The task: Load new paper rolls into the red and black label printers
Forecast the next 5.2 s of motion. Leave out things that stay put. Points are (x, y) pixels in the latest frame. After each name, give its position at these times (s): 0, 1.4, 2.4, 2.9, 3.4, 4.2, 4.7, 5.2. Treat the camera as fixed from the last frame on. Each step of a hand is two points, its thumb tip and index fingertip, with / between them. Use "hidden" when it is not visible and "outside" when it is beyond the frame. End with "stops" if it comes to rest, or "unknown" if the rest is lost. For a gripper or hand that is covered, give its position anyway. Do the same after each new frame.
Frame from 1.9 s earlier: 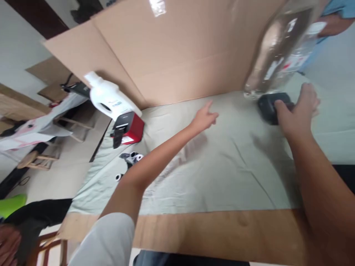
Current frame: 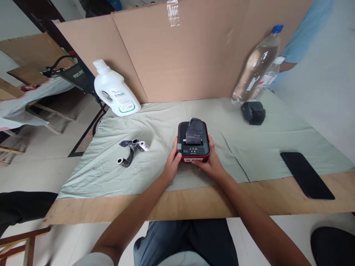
red and black label printer: (194, 142) (192, 141) (192, 140) (192, 141) (192, 140) (191, 142) (191, 140) (190, 133)
left hand: (181, 151)/(178, 136) (180, 151)/(181, 143) (177, 145)/(172, 142) (179, 146)/(175, 146) (179, 147)/(175, 145) (182, 147)/(178, 134) (192, 160)/(191, 153) (192, 161)/(195, 153)
right hand: (191, 162)/(209, 133) (190, 161)/(204, 133) (190, 162)/(204, 134) (190, 161)/(204, 134) (190, 161)/(204, 134) (190, 161)/(203, 133) (199, 155)/(203, 133) (200, 121)/(200, 113)

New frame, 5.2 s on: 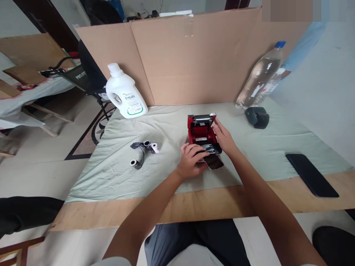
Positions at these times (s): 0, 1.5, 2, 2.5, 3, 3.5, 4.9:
black-printed paper roll: (209, 150) (147, 114) (139, 125) (145, 129) stops
black-printed paper roll: (136, 163) (136, 163) (136, 163) (140, 167) (167, 151) (199, 139) hidden
left hand: (206, 162)/(209, 155) (203, 152)/(197, 137) (207, 158)/(195, 136) (205, 158)/(195, 137) unknown
right hand: (214, 124)/(211, 117) (144, 116)/(145, 117) (135, 134)/(137, 127) (144, 170)/(142, 169) (168, 147)/(168, 151) (198, 138)/(199, 139) (214, 130)/(213, 123)

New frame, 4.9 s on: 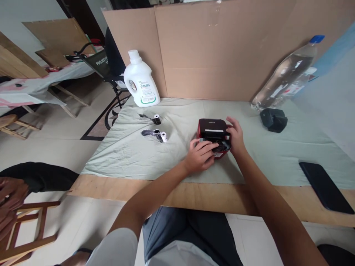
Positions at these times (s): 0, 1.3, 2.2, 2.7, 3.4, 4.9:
red and black label printer: (214, 137) (212, 139) (213, 139) (213, 139) hidden (151, 108)
black-printed paper roll: (156, 119) (134, 133) stops
left hand: (212, 156)/(213, 156) (146, 128)/(135, 125) (202, 135)/(201, 121) (202, 138)/(200, 120) unknown

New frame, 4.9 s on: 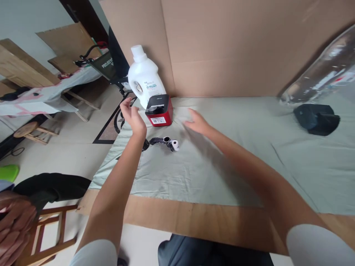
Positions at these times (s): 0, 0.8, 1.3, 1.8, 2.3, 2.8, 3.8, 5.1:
small black label printer: (316, 119) (312, 120) (238, 137) (234, 140) (238, 146) (235, 144) stops
left hand: (141, 106)/(139, 101) (230, 184)/(228, 165) (228, 183)/(229, 166) (228, 183)/(228, 166) (227, 183)/(227, 166) (226, 182)/(227, 168) (223, 141)/(220, 140) (227, 138)/(227, 139)

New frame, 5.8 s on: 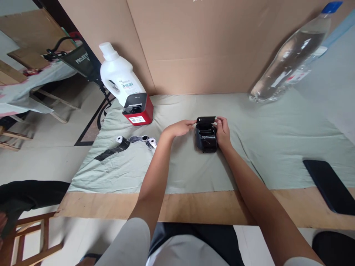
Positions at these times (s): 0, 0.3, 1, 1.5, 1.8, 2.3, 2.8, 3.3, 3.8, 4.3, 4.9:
black-printed paper roll: (123, 143) (123, 143) (123, 143) (123, 143) (123, 143) (123, 143) (123, 143) (123, 143) (112, 136) (205, 135) (206, 127)
thick black-printed paper roll: (206, 133) (206, 133) (207, 131) (208, 123) (195, 111) (133, 163) (120, 160) (127, 157) stops
left hand: (193, 128)/(200, 123) (196, 126)/(202, 120) (207, 132)/(207, 130) (206, 118)/(208, 119) (197, 102)/(199, 105) (146, 160)/(139, 163) (128, 158)/(120, 160) (108, 149)/(98, 142) (113, 136)/(114, 130) (203, 135)/(201, 126) (213, 154)/(202, 137)
right hand: (218, 120)/(216, 118) (218, 120)/(216, 119) (218, 120)/(216, 119) (217, 119)/(214, 120) (217, 119)/(214, 120) (216, 119)/(214, 119) (216, 120)/(215, 120) (216, 119)/(214, 119) (215, 119)/(214, 119) (209, 126)/(207, 127) (209, 129)/(204, 125)

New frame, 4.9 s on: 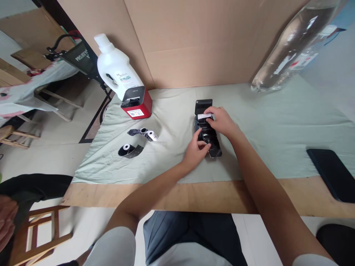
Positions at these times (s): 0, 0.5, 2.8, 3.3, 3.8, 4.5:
red and black label printer: (137, 103) (137, 103) (137, 103) (137, 103) (136, 103) (206, 119)
small black label printer: (205, 127) (204, 125) (278, 104) stops
left hand: (212, 144)/(202, 129) (210, 144)/(204, 130) (273, 116)/(267, 97) (233, 87)/(228, 70) (125, 97)/(126, 102) (193, 127)/(190, 116)
right hand: (208, 120)/(203, 116) (206, 117)/(210, 106) (292, 91)/(278, 98) (239, 97)/(244, 84) unknown

